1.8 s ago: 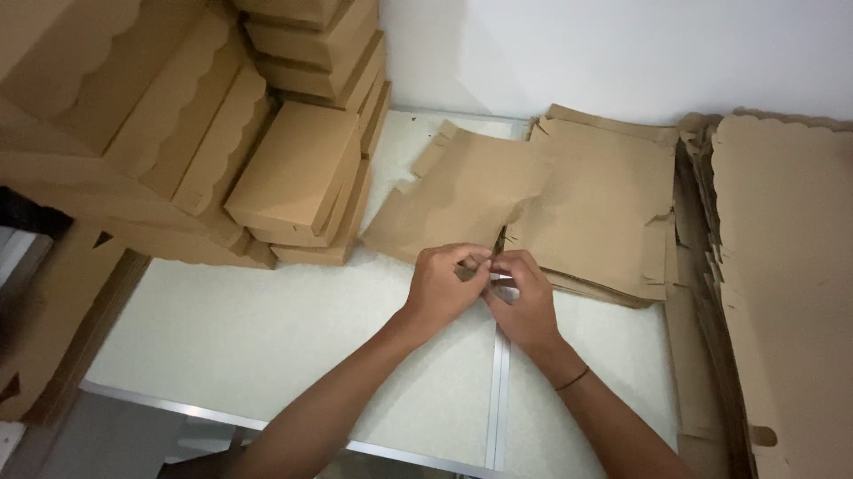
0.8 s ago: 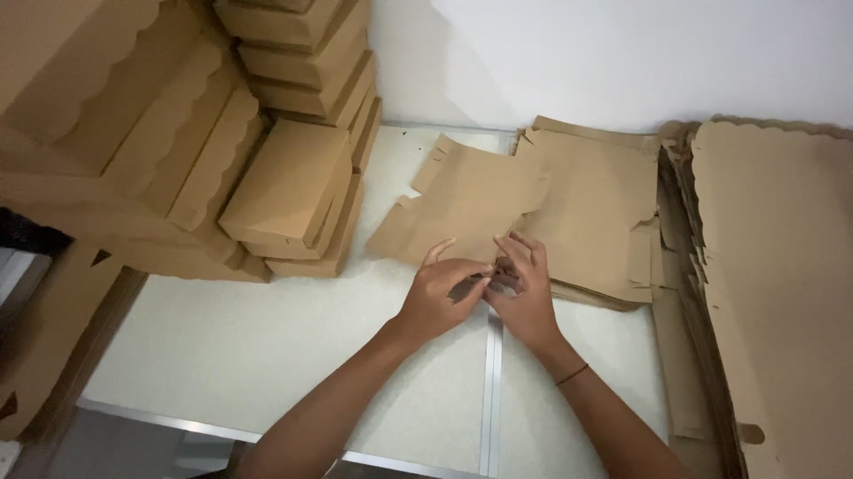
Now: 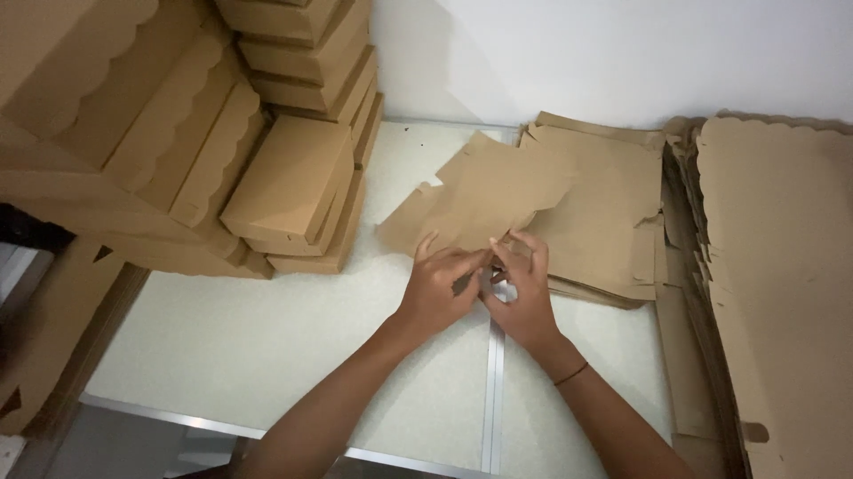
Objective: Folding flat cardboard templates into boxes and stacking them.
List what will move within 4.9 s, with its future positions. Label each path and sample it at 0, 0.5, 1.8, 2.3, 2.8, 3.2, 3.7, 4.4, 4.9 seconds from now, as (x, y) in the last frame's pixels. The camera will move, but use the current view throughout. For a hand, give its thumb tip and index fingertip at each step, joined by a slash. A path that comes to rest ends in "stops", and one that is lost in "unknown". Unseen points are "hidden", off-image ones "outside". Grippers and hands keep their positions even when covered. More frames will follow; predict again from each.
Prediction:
brown cardboard box template: (480, 204) (491, 204) (475, 185) (459, 210) (441, 227) (440, 230) stops
left hand: (481, 271)/(493, 253) (487, 275)/(489, 255) (490, 272)/(489, 255) (495, 289)/(500, 250) (494, 294)/(512, 258) (478, 262)/(488, 253) (483, 266)/(486, 254) stops
right hand: (481, 283)/(492, 237) (478, 285)/(490, 242) (473, 297)/(510, 236) (486, 285)/(516, 233) (519, 256)/(518, 237) (512, 260)/(512, 236) (500, 268)/(510, 238) (498, 270)/(510, 247) (505, 262)/(515, 239)

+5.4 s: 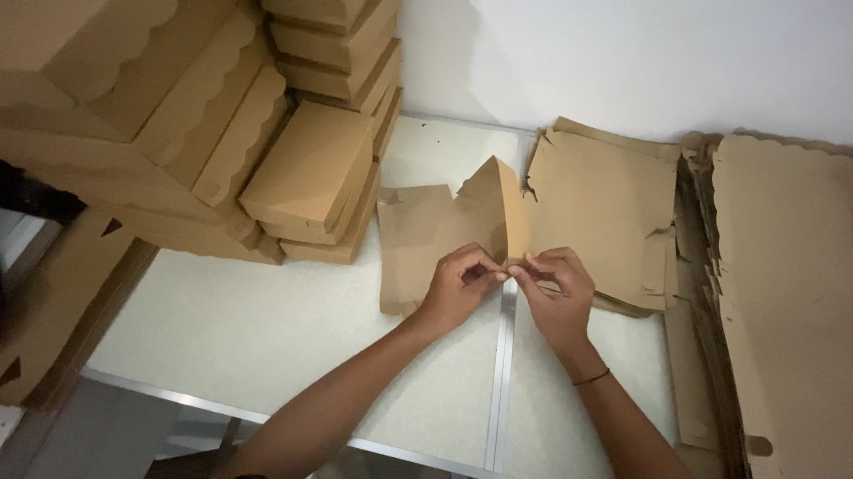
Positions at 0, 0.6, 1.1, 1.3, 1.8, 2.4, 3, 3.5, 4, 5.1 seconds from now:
brown cardboard box template: (457, 233) (460, 233) (463, 235) (467, 233) (524, 208) (530, 207) (528, 209) (527, 209) (526, 214) (528, 201)
left hand: (505, 271)/(502, 269) (507, 273)/(512, 266) (499, 293)/(513, 251) (496, 289)/(522, 274) (503, 290)/(521, 264) (466, 250)/(480, 247) (466, 247)/(477, 243) (463, 253)/(478, 246) (472, 270)/(483, 273) (526, 243)/(501, 262)
right hand: (511, 267)/(527, 256) (514, 269)/(526, 245) (565, 248)/(577, 229) (562, 245)/(579, 226) (635, 257)/(639, 235) (626, 246)/(630, 235) (582, 245)/(592, 232) (522, 272)/(532, 265) (543, 259)/(541, 259) (551, 254)/(543, 255)

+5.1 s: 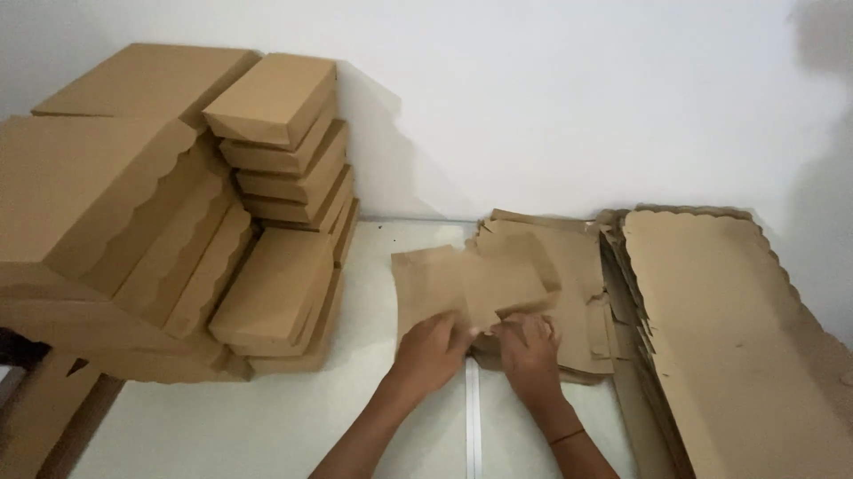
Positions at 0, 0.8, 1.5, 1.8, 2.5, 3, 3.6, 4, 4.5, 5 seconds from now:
brown cardboard box template: (472, 287) (486, 272) (474, 228) (468, 235) (466, 223) (466, 218) (471, 232) (476, 236) (478, 233) (474, 223)
left hand: (473, 327)/(456, 347) (495, 274)/(502, 276) (473, 243)/(477, 227) (467, 219)/(470, 223) (474, 225)/(473, 226) (476, 223)/(462, 237) (473, 221)/(478, 217) (481, 229)/(469, 241) (483, 231)/(463, 246) (480, 220)/(482, 235)
right hand: (501, 331)/(495, 334) (510, 312)/(507, 306) (488, 245)/(487, 246) (485, 245)/(485, 247) (496, 223)/(498, 227) (492, 219)/(493, 222) (494, 230)/(492, 222) (496, 236)/(496, 229) (497, 236)/(491, 228) (503, 230)/(505, 222)

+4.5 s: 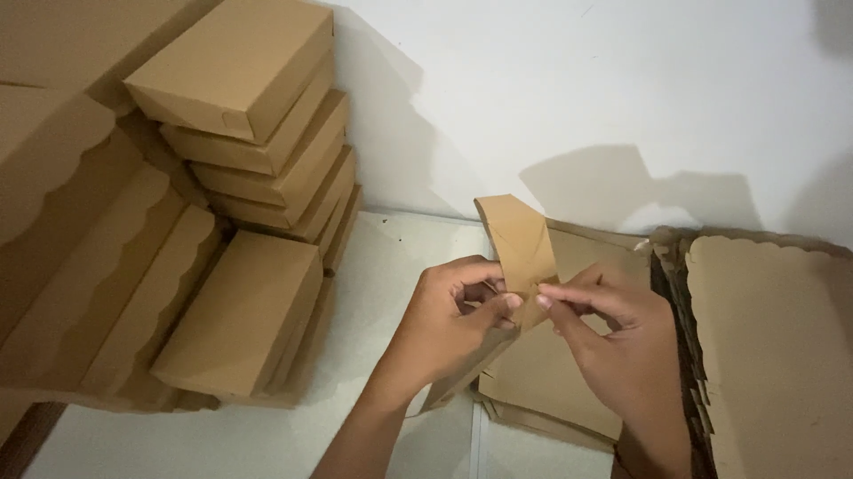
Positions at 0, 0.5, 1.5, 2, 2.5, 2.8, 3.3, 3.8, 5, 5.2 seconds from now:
brown cardboard box template: (514, 293) (510, 277) (513, 266) (500, 281) (511, 271) (571, 268) (598, 270) (522, 249) (501, 304) (500, 305)
left hand: (522, 293)/(492, 312) (520, 281)/(520, 297) (519, 282)/(496, 311) (519, 269)/(509, 277) (523, 278)/(530, 260) (477, 259)/(493, 254) (502, 350)/(524, 339) (530, 279)/(505, 311) (506, 279)/(519, 292) (505, 284)/(514, 269)
right hand: (541, 298)/(534, 287) (550, 289)/(554, 278) (539, 296)/(550, 275) (500, 349)/(508, 291) (547, 313)/(551, 314) (671, 277)/(651, 258) (725, 264)/(699, 272) (569, 308)/(562, 262) (558, 284)/(544, 272) (555, 292)/(540, 284)

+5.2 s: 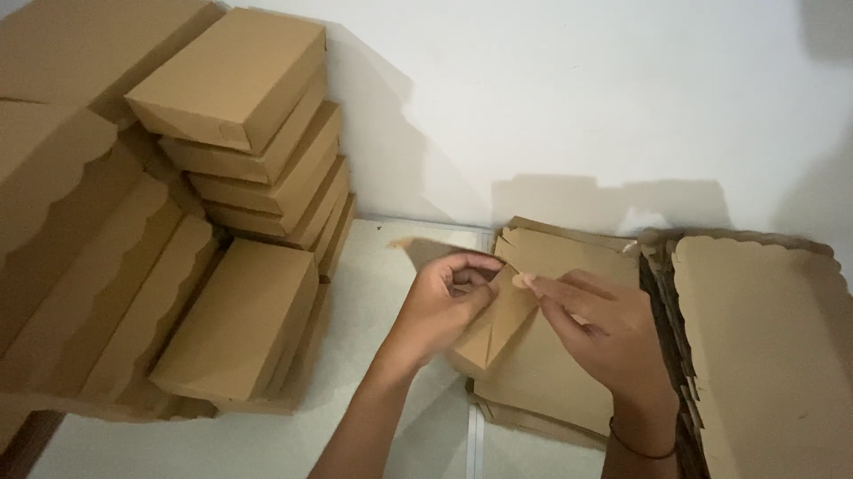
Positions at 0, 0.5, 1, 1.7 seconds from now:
left hand: (495, 283)/(503, 269) (498, 277)/(493, 269) (502, 276)/(495, 265) (520, 301)/(519, 289)
right hand: (542, 289)/(527, 281) (536, 294)/(521, 302) (528, 303)/(517, 292) (542, 299)/(551, 275)

